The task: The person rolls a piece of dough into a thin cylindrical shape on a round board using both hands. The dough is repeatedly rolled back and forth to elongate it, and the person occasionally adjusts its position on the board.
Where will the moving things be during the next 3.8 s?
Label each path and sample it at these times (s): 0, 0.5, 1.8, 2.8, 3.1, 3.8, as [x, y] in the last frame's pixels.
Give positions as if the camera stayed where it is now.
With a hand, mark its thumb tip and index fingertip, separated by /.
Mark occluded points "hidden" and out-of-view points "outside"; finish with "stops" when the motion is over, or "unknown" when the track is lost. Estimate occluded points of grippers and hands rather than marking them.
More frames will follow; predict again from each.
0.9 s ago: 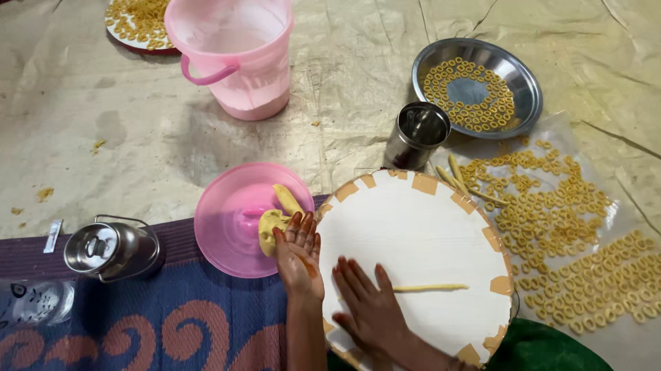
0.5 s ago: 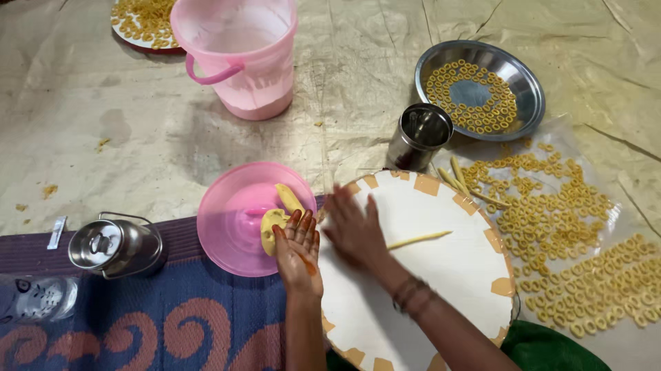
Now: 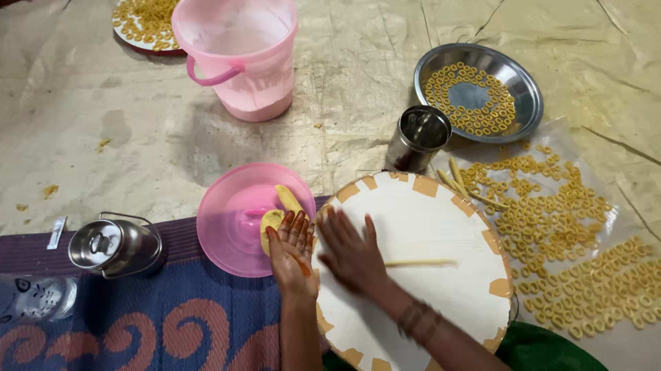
thin yellow dough rope: [395, 264] [393, 266] [393, 234] [406, 259] [411, 277] [406, 272]
right hand: [320, 253]/[321, 218] [377, 272]/[380, 235] [408, 194]/[412, 167] [333, 243]/[344, 209] [325, 292]/[335, 248] [364, 235]/[359, 214]

